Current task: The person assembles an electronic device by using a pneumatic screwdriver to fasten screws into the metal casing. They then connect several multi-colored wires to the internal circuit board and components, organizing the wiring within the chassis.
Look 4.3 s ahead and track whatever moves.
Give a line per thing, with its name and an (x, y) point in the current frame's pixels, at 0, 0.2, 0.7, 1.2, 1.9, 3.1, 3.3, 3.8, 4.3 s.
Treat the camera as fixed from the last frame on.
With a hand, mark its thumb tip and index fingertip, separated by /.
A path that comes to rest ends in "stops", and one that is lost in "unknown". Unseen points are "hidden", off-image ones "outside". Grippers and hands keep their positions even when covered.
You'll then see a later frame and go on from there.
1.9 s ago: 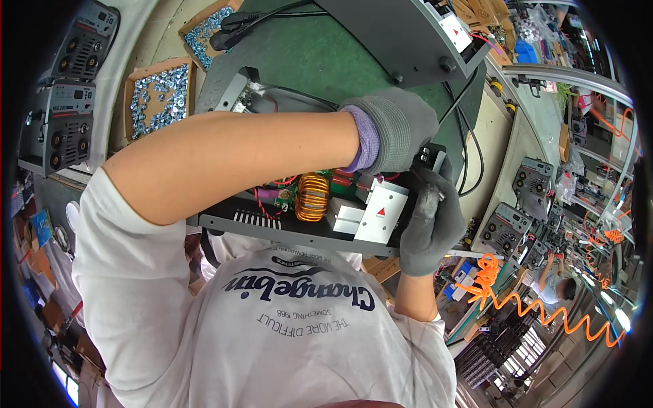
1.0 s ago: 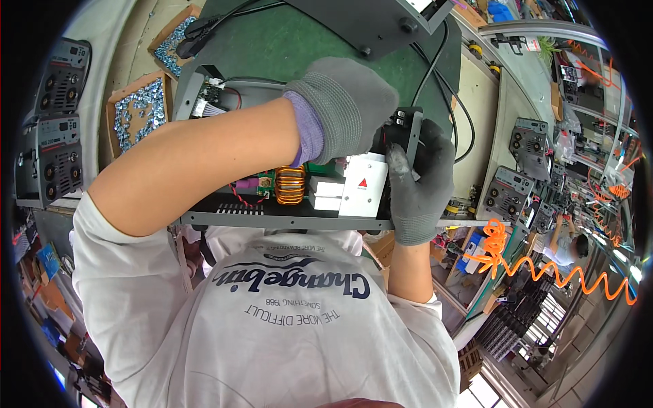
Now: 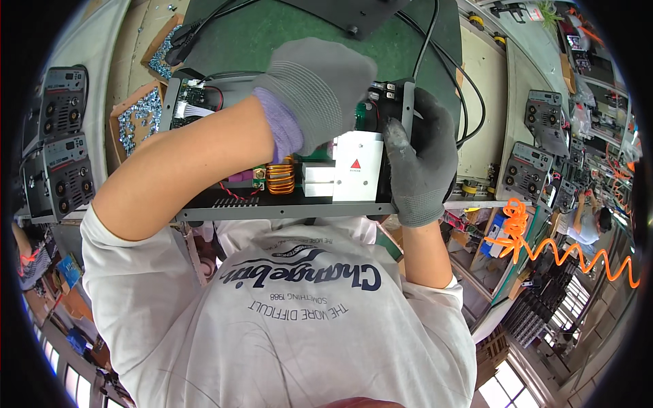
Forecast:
red wire with pink terminal: (373, 106) (373, 106) (373, 106) (348, 106) (359, 107) (375, 131) (374, 130) (375, 131) (380, 134)
left hand: (354, 91)/(343, 84) (351, 90)/(343, 85) (369, 91)/(357, 85) (365, 60)/(361, 48) (354, 120)/(383, 80) (364, 94)/(370, 75) (361, 91)/(368, 78) (357, 88)/(366, 79) (360, 104)/(368, 88)
right hand: (393, 122)/(416, 96) (393, 121)/(415, 95) (395, 122)/(417, 95) (392, 124)/(415, 97) (372, 122)/(371, 104) (380, 139)/(403, 138) (379, 139)/(402, 137) (382, 140)/(402, 141) (372, 142)/(401, 144)

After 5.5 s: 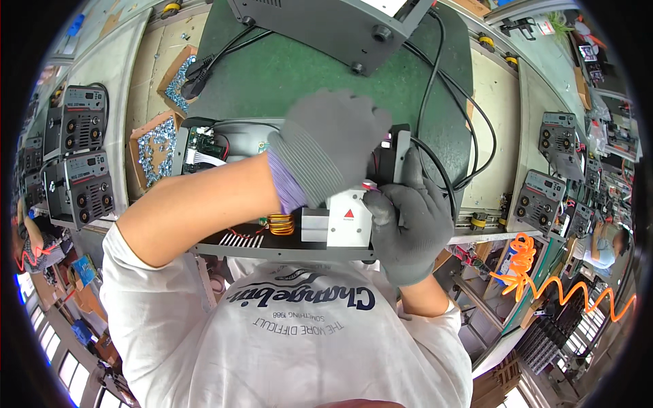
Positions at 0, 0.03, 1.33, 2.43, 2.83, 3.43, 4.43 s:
red wire with pink terminal: (367, 186) (368, 186) (386, 164) (381, 168) (381, 167) (383, 169) (403, 170)
left hand: (363, 142)/(369, 130) (362, 140)/(369, 128) (352, 138)/(343, 132) (349, 134)/(339, 129) (352, 134)/(341, 131) (363, 133)/(346, 130) (361, 145)/(354, 133)
right hand: (363, 197)/(386, 194) (364, 196)/(386, 193) (375, 174)/(397, 139) (377, 171)/(399, 141) (380, 171)/(399, 144) (383, 169)/(398, 143) (389, 171)/(418, 130)

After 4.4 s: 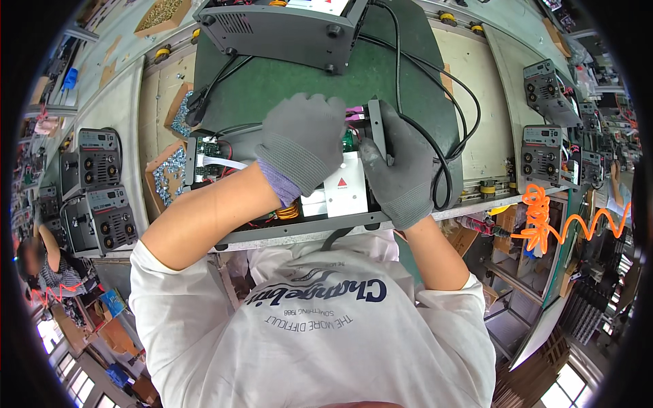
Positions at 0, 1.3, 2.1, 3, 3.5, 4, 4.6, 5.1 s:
white ribbon cable: hidden (247, 9) (243, 7) (190, 2) (175, 4) (181, 4) stops
red-black wire with large white plug: hidden (228, 41) (232, 56) (230, 77) (203, 71) (191, 76) (202, 63) (202, 63)
left hand: (338, 128)/(329, 119) (193, 45)/(180, 16) (245, 13)/outside outside outside outside outside outside
right hand: (367, 144)/(383, 102) (302, 66)/(292, 57) (249, 57)/(253, 29) (275, 114)/(235, 115) (273, 55)/(259, 50) (249, 86)/(228, 80) (280, 29)/(284, 26) (263, 30)/(263, 26)

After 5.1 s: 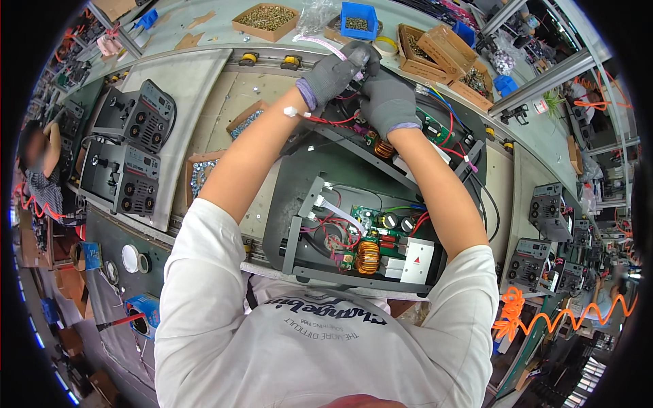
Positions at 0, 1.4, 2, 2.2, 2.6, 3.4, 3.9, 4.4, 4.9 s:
white ribbon cable: (324, 43) (337, 45) (348, 50) (368, 53) (369, 54) (361, 43) (362, 46) (362, 47) (363, 52)
red-black wire with large white plug: (318, 119) (318, 119) (318, 119) (318, 119) (318, 119) (318, 119) (318, 119) (373, 107) (380, 98)
thin red-black wire with small white plug: (349, 96) (379, 83) (388, 81) stops
left hand: (365, 49)/(375, 64) (369, 63)/(371, 55) (375, 80)/(382, 66) (375, 75)/(391, 62) (371, 67)/(380, 65) (390, 78)/(397, 72) (385, 79)/(401, 72) (378, 80)/(395, 71) (377, 79)/(393, 69)
right hand: (365, 100)/(364, 95) (365, 101)/(373, 98) (372, 101)/(376, 95) (372, 99)/(375, 94) (373, 99)/(380, 96) (380, 103)/(387, 98) (377, 113)/(374, 103) (367, 118)/(366, 113) (385, 104)/(391, 98)

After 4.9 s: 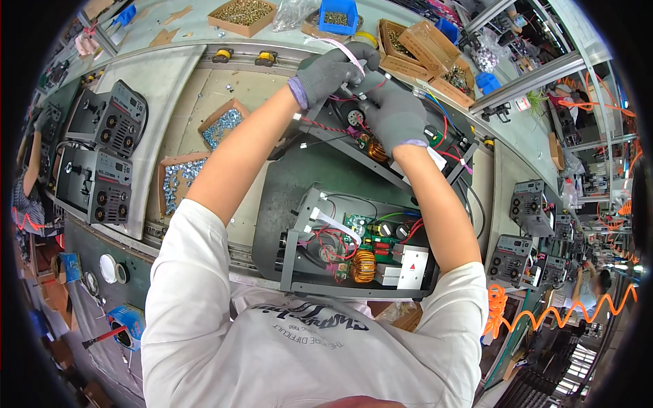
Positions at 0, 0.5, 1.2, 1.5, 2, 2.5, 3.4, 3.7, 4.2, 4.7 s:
white ribbon cable: (343, 48) (351, 40) (360, 32) (362, 31) (358, 34) (351, 33) (341, 49) (338, 53) (336, 58) (332, 57)
red-black wire with large white plug: (359, 97) (348, 94) (358, 93) (350, 89) (351, 108) stops
thin red-black wire with small white plug: (377, 86) (377, 86) (377, 86) (377, 86) (377, 86) (377, 86) (379, 78) (371, 82) (364, 77) (358, 76)
thin black wire with white plug: (322, 142) (322, 142) (322, 142) (322, 142) (322, 142) (336, 127) (348, 156) stops
left hand: (356, 76)/(374, 66) (363, 71)/(377, 60) (372, 64)/(385, 55) (370, 67)/(383, 60) (366, 65)/(378, 57) (359, 68)/(374, 57) (354, 71)/(368, 65) (358, 73)/(369, 68) (362, 76)/(368, 56) (363, 81)/(367, 59)
right hand: (364, 103)/(370, 97) (352, 100)/(359, 96) (362, 100)/(367, 92) (363, 95)/(365, 92) (375, 112)/(371, 100) (348, 138)/(342, 115) (368, 78)/(379, 89) (372, 72)/(368, 71) (367, 84)/(373, 85) (358, 80)/(368, 80)

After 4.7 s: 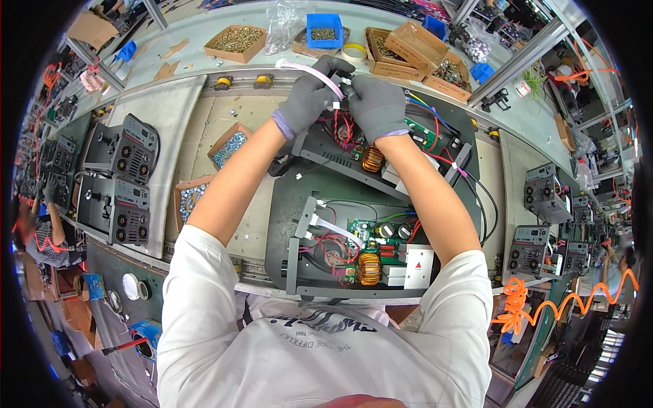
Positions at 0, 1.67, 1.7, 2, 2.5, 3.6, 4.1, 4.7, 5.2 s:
white ribbon cable: (315, 72) (308, 93) (307, 93) (307, 87) (308, 93) (302, 110) (302, 110) (303, 114) (305, 115)
left hand: (344, 90)/(350, 68) (345, 77)/(351, 70) (345, 77)/(351, 69) (338, 78)/(353, 69) (338, 76)/(351, 71) (330, 74)/(346, 72) stops
right hand: (346, 90)/(357, 89) (335, 113)/(337, 109) (334, 113)/(337, 110) (334, 113)/(338, 113) (337, 116)/(345, 111) (357, 88)/(360, 84) (350, 92)/(355, 84) (354, 88)/(357, 81) (353, 90)/(352, 83)

